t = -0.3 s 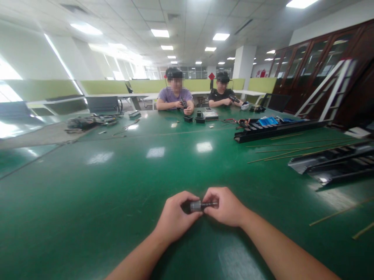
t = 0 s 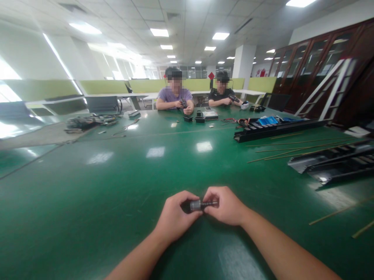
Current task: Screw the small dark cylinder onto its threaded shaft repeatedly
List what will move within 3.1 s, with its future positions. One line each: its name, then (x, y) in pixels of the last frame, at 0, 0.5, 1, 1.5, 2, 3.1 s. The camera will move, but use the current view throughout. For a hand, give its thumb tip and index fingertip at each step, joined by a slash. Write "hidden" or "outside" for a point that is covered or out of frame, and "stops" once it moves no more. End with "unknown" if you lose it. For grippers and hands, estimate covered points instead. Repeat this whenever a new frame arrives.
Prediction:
small silver and black motor with threaded shaft: (196, 205) (195, 205) (195, 203) (194, 200) (193, 198) (189, 197)
left hand: (198, 211)/(198, 203) (198, 211)/(198, 203) (198, 209)/(197, 200) (197, 206)/(196, 196) (197, 205)/(194, 193) (195, 202)/(192, 192)
right hand: (207, 210)/(205, 206) (206, 209)/(207, 205) (207, 206)/(208, 204) (208, 205)/(209, 201) (208, 202)/(209, 199) (210, 199)/(210, 197)

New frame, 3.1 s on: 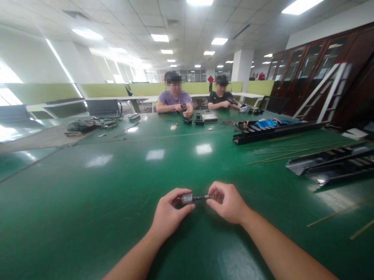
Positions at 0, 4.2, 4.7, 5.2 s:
right hand: (209, 201)/(210, 199) (201, 220)/(196, 206) (201, 222)/(195, 207) (202, 215)/(199, 202)

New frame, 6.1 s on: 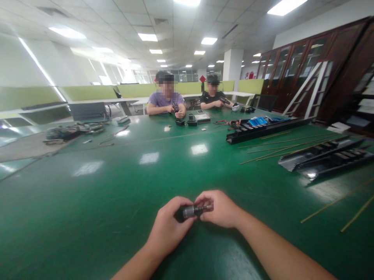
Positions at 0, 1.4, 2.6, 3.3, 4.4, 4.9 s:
right hand: (202, 219)/(194, 208) (199, 216)/(197, 212) (200, 215)/(200, 213) (201, 214)/(201, 211) (205, 209)/(204, 207) (207, 207)/(206, 206)

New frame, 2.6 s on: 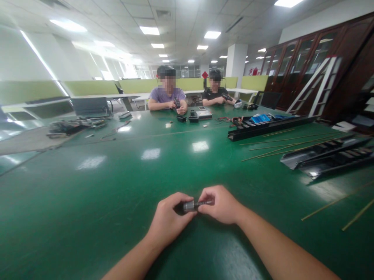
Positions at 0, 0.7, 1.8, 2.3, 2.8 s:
left hand: (194, 210)/(193, 203) (194, 209)/(192, 202) (189, 207)/(189, 198) stops
right hand: (200, 209)/(200, 207) (201, 209)/(201, 206) (205, 204)/(204, 203) (207, 203)/(206, 201) (208, 202)/(207, 200)

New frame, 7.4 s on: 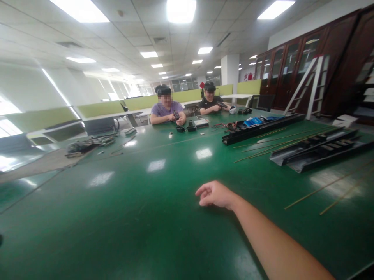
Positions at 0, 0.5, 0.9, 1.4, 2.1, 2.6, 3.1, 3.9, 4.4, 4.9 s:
right hand: (201, 207)/(196, 197) (199, 201)/(197, 194) (202, 200)/(198, 183) (205, 207)/(200, 192) (203, 204)/(198, 200) (202, 202)/(199, 201) (204, 202)/(201, 200) (205, 198)/(204, 197) stops

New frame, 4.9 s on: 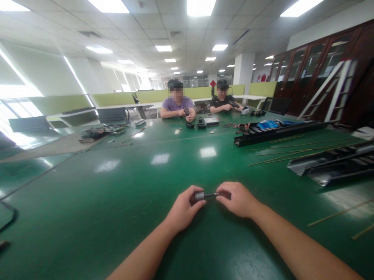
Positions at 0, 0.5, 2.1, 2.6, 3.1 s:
right hand: (218, 197)/(217, 197) (218, 198)/(217, 197) (213, 200)/(212, 199) (212, 203)/(210, 200) (212, 241)/(202, 227)

